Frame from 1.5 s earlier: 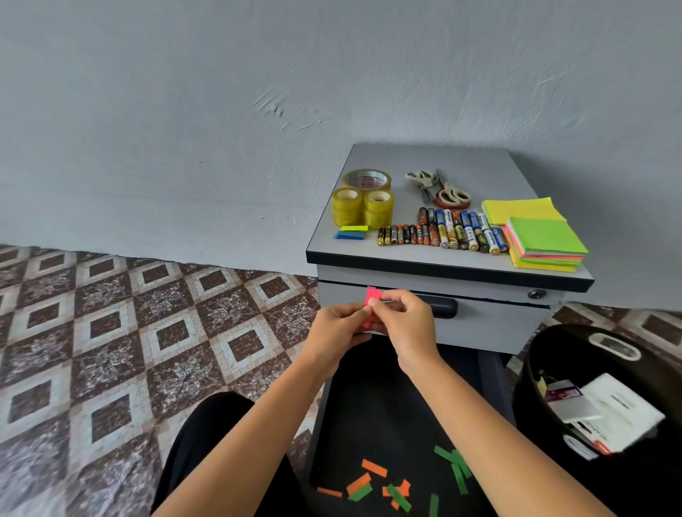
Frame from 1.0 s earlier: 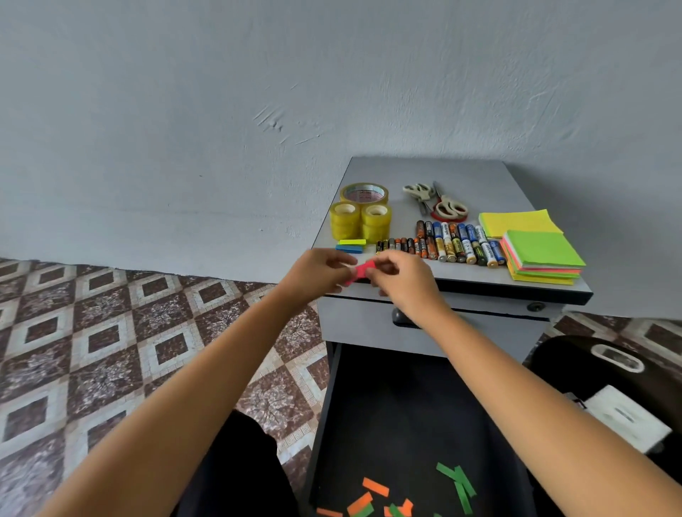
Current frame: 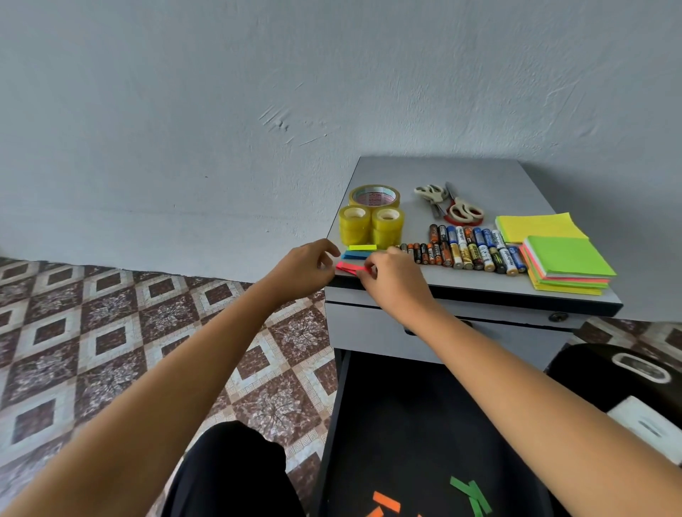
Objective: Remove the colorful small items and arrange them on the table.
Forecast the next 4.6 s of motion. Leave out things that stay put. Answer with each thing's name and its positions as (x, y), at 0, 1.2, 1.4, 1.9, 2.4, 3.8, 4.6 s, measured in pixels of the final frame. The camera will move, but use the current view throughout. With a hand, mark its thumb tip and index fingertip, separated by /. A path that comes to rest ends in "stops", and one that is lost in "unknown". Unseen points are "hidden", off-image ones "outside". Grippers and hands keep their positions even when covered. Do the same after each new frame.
left hand: (331, 265)/(338, 254) (341, 258)/(344, 256) (342, 258)/(343, 256) (378, 344)/(382, 335) (404, 487)/(403, 485) outside outside
right hand: (360, 266)/(368, 266) (376, 259)/(370, 259) (381, 255)/(372, 255) (425, 343)/(425, 346) (464, 489)/(462, 487) (467, 483)/(463, 477) (467, 488)/(461, 479)

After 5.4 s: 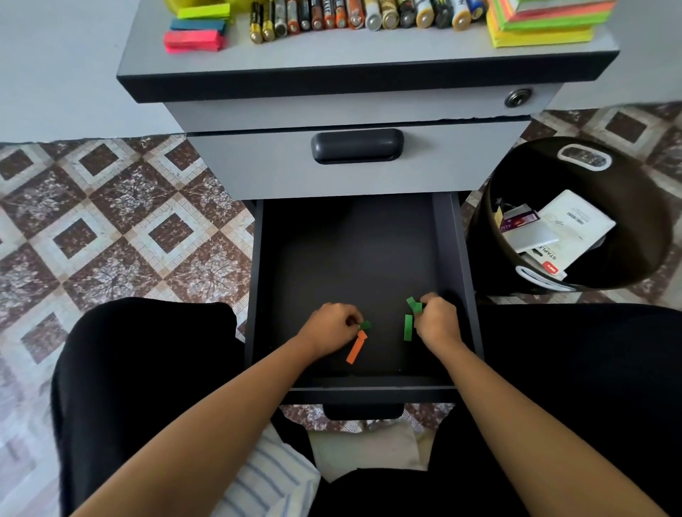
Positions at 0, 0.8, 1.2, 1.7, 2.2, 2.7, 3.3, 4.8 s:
green sticky flags stack: (413, 307) (418, 294) (415, 294) (385, 284) (353, 265) (317, 270) (317, 272) (187, 56)
left hand: (356, 323)/(362, 319) (399, 323)/(404, 322) (392, 318)/(401, 316) (378, 282)/(378, 281) (348, 265)/(350, 269) (318, 264)/(321, 271) (312, 260)/(321, 266) (148, 44)/(160, 46)
right hand: (425, 313)/(423, 305) (421, 294)/(423, 295) (420, 295)/(421, 295) (390, 283)/(388, 273) (358, 261)/(351, 240) (328, 260)/(322, 256) (304, 297)/(315, 262) (199, 33)/(204, 42)

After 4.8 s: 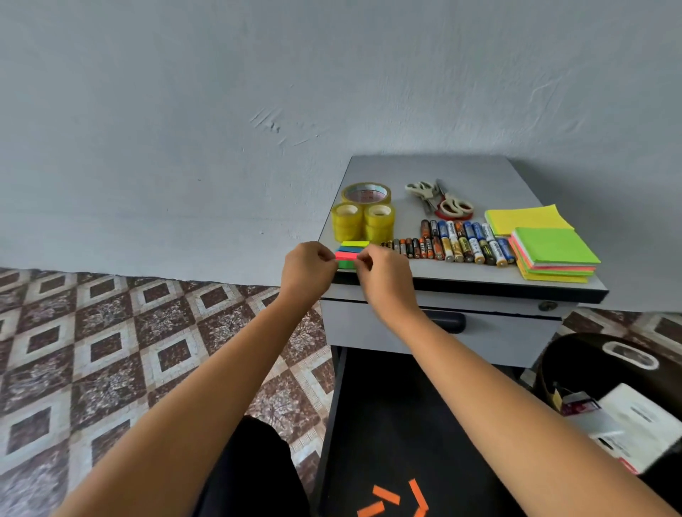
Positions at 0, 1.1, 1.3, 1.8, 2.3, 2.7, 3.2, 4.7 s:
orange sticky flags stack: (387, 495) (387, 495) (387, 495) (387, 495) (387, 495) (410, 498) (399, 510) (364, 426)
left hand: (331, 259)/(334, 259) (330, 263)/(336, 263) (333, 259)/(334, 261) (371, 337)/(373, 332) (387, 476)/(391, 472) (383, 486)/(385, 473) (380, 496)/(378, 493) (360, 428)/(363, 422)
right hand: (359, 257)/(358, 260) (368, 259)/(364, 261) (370, 257)/(366, 260) (400, 347)/(405, 347) (426, 488)/(427, 489) (421, 487)/(423, 489) outside/(410, 515) (340, 511)/(348, 514)

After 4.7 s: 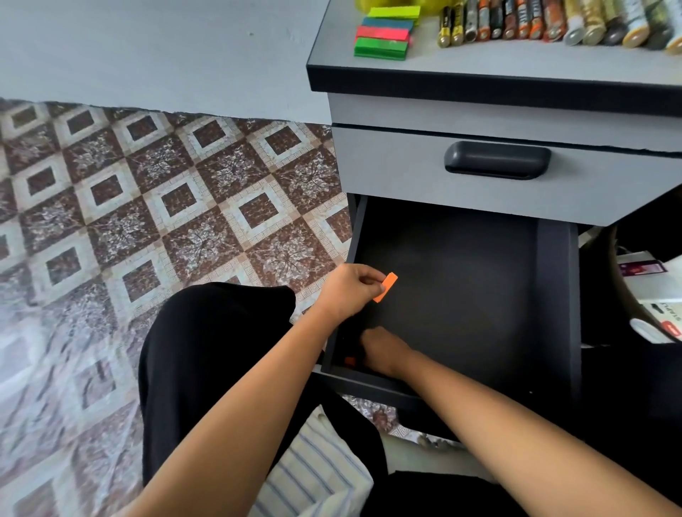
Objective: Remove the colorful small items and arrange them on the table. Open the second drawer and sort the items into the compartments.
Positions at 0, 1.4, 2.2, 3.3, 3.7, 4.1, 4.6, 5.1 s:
orange sticky flags stack: (385, 287) (427, 133) (335, 4) (342, 31) stops
left hand: (379, 285)/(382, 279) (414, 140)/(407, 130) (324, 25)/(332, 26) (332, 48)/(333, 23) (334, 44)/(340, 35) (340, 41)/(341, 27) (411, 232)/(415, 199) (389, 414)/(412, 375)
right hand: (354, 351)/(362, 352) (432, 122)/(429, 105) outside/(369, 6) outside/(357, 12) (348, 16)/(357, 23) outside (481, 265)/(470, 262) (496, 447)/(474, 392)

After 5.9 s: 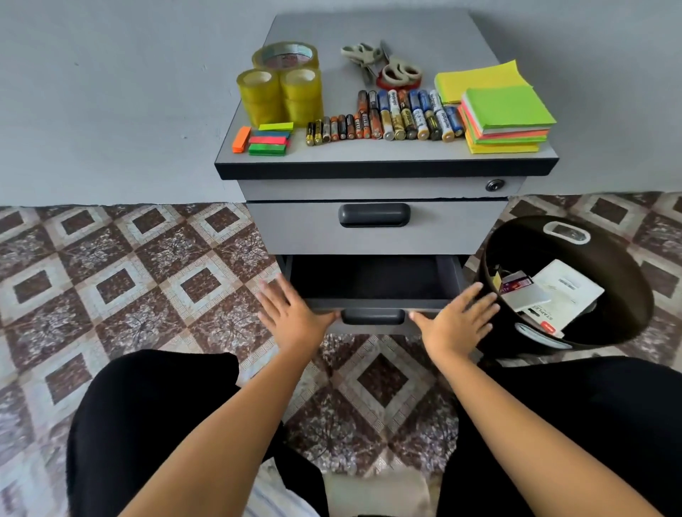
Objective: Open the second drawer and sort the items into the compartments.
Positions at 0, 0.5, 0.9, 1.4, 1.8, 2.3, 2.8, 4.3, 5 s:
drawer with black interior: (373, 296) (372, 268) (374, 280) (374, 280) (374, 280) (374, 280) hidden hidden hidden
grey drawer with cardboard compartments: (374, 227) (374, 227) (374, 227) (375, 225) (378, 246) (375, 244) (380, 275) (362, 305) (362, 305)
small yellow tape roll: (258, 83) (258, 83) (258, 83) (258, 83) (258, 83) (258, 83) (258, 83) (256, 83) (276, 152)
small yellow tape roll: (300, 82) (300, 82) (300, 82) (300, 82) (300, 82) (300, 82) (300, 82) (299, 79) (349, 138)
left hand: (341, 308)/(275, 273) (342, 265)/(276, 269) (339, 250)/(346, 257) (336, 215)/(367, 223) (348, 241)/(366, 255) (336, 209)/(324, 230) (333, 280)/(317, 300) (265, 89)/(236, 53) (296, 163)/(271, 123)
right hand: (411, 310)/(478, 285) (406, 262)/(466, 264) (410, 241)/(400, 248) (419, 199)/(397, 216) (418, 237)/(405, 243) (406, 212)/(409, 219) (412, 284)/(411, 278) (281, 76)/(303, 41) (332, 146)/(347, 91)

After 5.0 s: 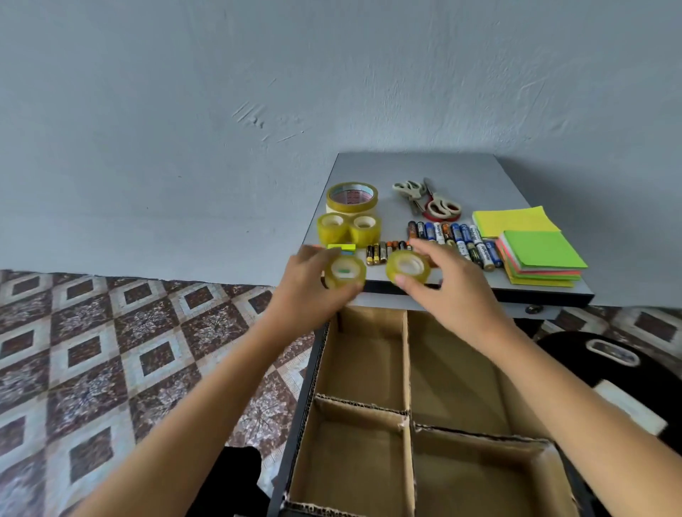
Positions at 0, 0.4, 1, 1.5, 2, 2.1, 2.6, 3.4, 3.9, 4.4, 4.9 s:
small yellow tape roll: (345, 272) (382, 348) (387, 347) hidden hidden hidden hidden (389, 347) (389, 347) (389, 347) hidden
small yellow tape roll: (407, 268) (439, 344) (432, 347) (361, 341) (346, 346) (347, 346) (349, 342) (348, 343) (348, 343) hidden hidden
small yellow tape roll: (332, 225) (332, 225) (332, 225) (332, 225) (332, 225) (332, 225) (332, 225) (333, 222) (334, 212) (372, 345) (387, 342)
small yellow tape roll: (364, 226) (364, 226) (364, 226) (364, 226) (364, 226) (364, 226) (364, 226) (365, 222) (375, 217) (429, 343) (432, 362)
left hand: (363, 284)/(343, 249) (391, 359)/(380, 330) (393, 353)/(373, 323) (328, 361)/(318, 333) (324, 360)/(314, 331) (324, 360)/(314, 332) (326, 361)/(316, 332) (347, 227)/(323, 226) (347, 215)/(326, 203) (387, 353)/(369, 324) (394, 352)/(379, 320)
right hand: (395, 275)/(407, 233) (428, 353)/(439, 311) (421, 356)/(430, 314) (353, 346)/(360, 312) (353, 347)/(354, 323) (355, 347)/(356, 324) (346, 343)/(352, 323) (350, 225)/(370, 200) (363, 222)/(381, 195) (420, 356)/(437, 319) (424, 375)/(440, 342)

